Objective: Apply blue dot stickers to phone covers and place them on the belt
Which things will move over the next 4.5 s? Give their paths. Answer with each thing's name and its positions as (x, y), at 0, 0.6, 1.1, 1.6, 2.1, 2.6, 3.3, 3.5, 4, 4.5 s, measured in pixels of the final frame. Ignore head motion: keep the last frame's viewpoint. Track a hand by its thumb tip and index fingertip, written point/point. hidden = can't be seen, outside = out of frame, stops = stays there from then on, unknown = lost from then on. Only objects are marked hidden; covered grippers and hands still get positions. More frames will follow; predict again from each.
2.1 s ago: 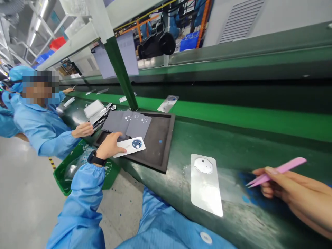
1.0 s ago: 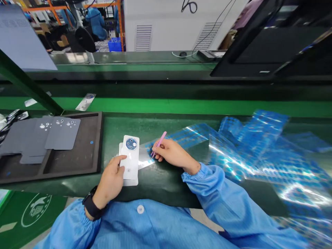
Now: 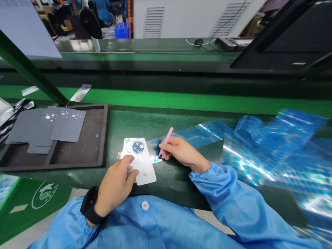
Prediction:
pink tweezers: (165, 142) (157, 132) stops
blue dot sticker: (156, 158) (145, 147) (145, 148) (146, 148) (146, 148) (146, 149) (146, 149) hidden hidden hidden
left hand: (134, 169)/(135, 159) (143, 165)/(143, 154) (144, 165)/(144, 154) (144, 165)/(143, 154) (144, 165)/(143, 154) (143, 165)/(143, 154) (143, 165)/(145, 153) (143, 165)/(146, 153) (143, 164)/(145, 150) (142, 163)/(144, 149)
right hand: (155, 145)/(161, 151) (147, 136)/(150, 141) (145, 135)/(149, 141) (147, 137)/(150, 141) (148, 136)/(150, 141) (148, 136)/(149, 141) (147, 137)/(149, 141) (147, 137)/(149, 141) (147, 138)/(148, 141) (148, 134)/(149, 137)

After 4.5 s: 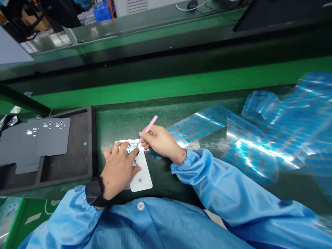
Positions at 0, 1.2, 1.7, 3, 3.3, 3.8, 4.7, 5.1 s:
pink tweezers: (148, 129) (147, 132) (141, 138) (154, 128) (154, 125) (154, 126) (157, 139) (156, 140)
white phone cover with dark camera ring: (139, 166) (139, 166) (127, 150) (28, 102) stops
silver phone cover: hidden hidden (124, 178) (126, 163) (130, 169) (141, 172) (144, 172) (144, 172)
blue dot sticker: hidden (138, 148) (129, 132) hidden hidden hidden hidden hidden
blue dot sticker: hidden hidden hidden hidden hidden (147, 143) (142, 156) (142, 156)
left hand: (137, 166)/(138, 150) (138, 167)/(135, 146) (126, 147)/(113, 130) (125, 163)/(126, 141) (127, 163)/(127, 145) (136, 163)/(136, 152) (140, 164)/(138, 153) (139, 164)/(137, 153)
right hand: (139, 134)/(140, 138) (139, 137)/(140, 139) (133, 148)/(135, 144) (144, 134)/(147, 136) (145, 131)/(148, 134) (144, 132)/(148, 134) (144, 143)/(148, 148) (145, 144)/(148, 149)

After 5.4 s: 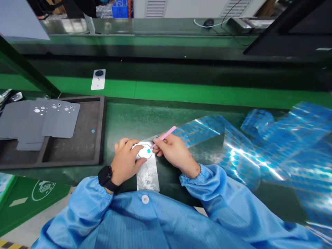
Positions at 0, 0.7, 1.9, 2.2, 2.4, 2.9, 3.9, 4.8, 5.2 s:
pink tweezers: (164, 137) (163, 137) (148, 134) (165, 56) (158, 73) (177, 114) (170, 126) (168, 127) (160, 128)
silver phone cover: (147, 167) (147, 167) (143, 173) (139, 80) stops
silver phone cover: (61, 119) (61, 119) (61, 119) (61, 119) (63, 119) (59, 118) (139, 150) (142, 159) (144, 161)
blue dot sticker: hidden hidden hidden hidden hidden hidden hidden (158, 143) (147, 146)
left hand: (143, 159)/(144, 149) (143, 158)/(147, 155) (144, 156)/(144, 149) (75, 126)/(69, 122) (74, 127)/(61, 123) (75, 126)/(71, 118) (130, 156)/(131, 150) (141, 158)/(140, 142) (144, 162)/(142, 146)
right hand: (152, 141)/(156, 146) (153, 140)/(154, 146) (145, 144)/(146, 142) (152, 73)/(155, 71) (147, 87)/(150, 85) (166, 126)/(165, 128) (161, 130)/(162, 132) (157, 131)/(161, 135) (148, 133)/(152, 139)

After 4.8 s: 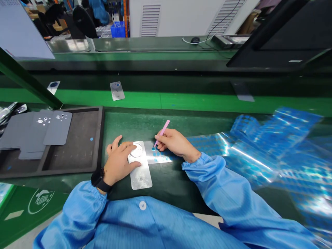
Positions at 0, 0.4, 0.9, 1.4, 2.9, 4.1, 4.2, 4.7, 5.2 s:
pink tweezers: (162, 133) (154, 135) (152, 136) (151, 136) (150, 136) (175, 123) (168, 130) (163, 138) (163, 138)
silver phone cover: (58, 128) (58, 128) (58, 128) (58, 128) (58, 128) (103, 143) (108, 144) (139, 164) (141, 165)
blue dot sticker: (154, 149) (143, 152) (143, 153) (142, 152) (143, 152) hidden hidden hidden hidden
left hand: (138, 164)/(137, 149) (141, 169)/(139, 153) (141, 169)/(139, 156) (141, 169)/(139, 157) (141, 169)/(142, 156) unknown
right hand: (152, 137)/(156, 141) (144, 140)/(148, 145) (143, 140)/(145, 145) (143, 140)/(144, 145) (150, 142)/(146, 144) (165, 123)/(164, 130) (159, 131)/(159, 137) (154, 143)/(156, 145) (153, 143)/(157, 147)

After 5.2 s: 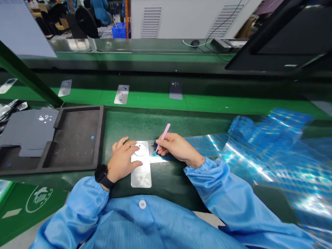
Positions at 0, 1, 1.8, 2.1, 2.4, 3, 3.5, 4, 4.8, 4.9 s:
pink tweezers: (163, 138) (152, 135) (151, 134) (158, 131) (156, 133) (150, 133) (136, 137) (142, 139) (163, 68) (159, 76)
silver phone cover: (141, 164) (142, 166) (142, 166) (142, 166) (142, 166) (142, 166) (142, 166) (143, 164) (146, 85) (146, 85)
blue dot sticker: (155, 154) (145, 151) (145, 151) (145, 151) (145, 151) (145, 152) (146, 150) (147, 148) hidden hidden
left hand: (139, 163)/(140, 150) (142, 165)/(141, 153) (140, 165)/(145, 154) (141, 164)/(145, 154) (141, 164)/(144, 155) (140, 165)/(142, 155) (135, 155)/(134, 146) (146, 166)/(134, 150) (119, 114)/(115, 106) (121, 99)/(115, 92)
right hand: (153, 142)/(157, 146) (144, 140)/(147, 144) (144, 140)/(146, 143) (148, 135)/(150, 139) (147, 136)/(149, 140) (151, 140)/(148, 143) (140, 152)/(140, 142) (143, 150)/(142, 143) (155, 79)/(159, 77) (154, 86)/(156, 84)

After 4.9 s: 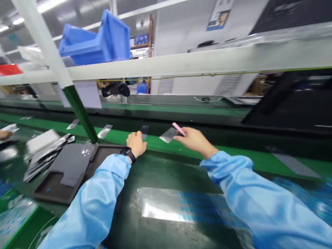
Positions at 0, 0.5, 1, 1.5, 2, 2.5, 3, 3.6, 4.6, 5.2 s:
pink tweezers: (180, 130) (230, 180) (194, 191) (190, 196) (191, 198) (182, 188) (182, 189) (181, 188) (170, 190) (168, 140)
silver phone cover: (144, 132) (145, 127) (160, 185) (165, 212) (165, 224) (168, 228) stops
blue dot sticker: hidden hidden hidden (181, 217) (182, 221) (171, 208) (171, 207) (172, 206) hidden hidden
left hand: (146, 143)/(142, 137) (148, 132)/(144, 129) (146, 193)/(148, 192) (153, 210)/(153, 199) (163, 220)/(163, 199) (166, 224)/(164, 203) (166, 224)/(165, 204) (164, 220)/(170, 212) (167, 223)/(172, 213) (78, 159)/(67, 153)
right hand: (176, 137)/(177, 136) (218, 184)/(214, 183) (182, 194)/(185, 199) (180, 201)/(183, 204) (178, 199)/(185, 207) (172, 192)/(174, 198) (172, 192)/(175, 198) (172, 192)/(174, 197) (174, 205)/(171, 202) (161, 147)/(164, 147)

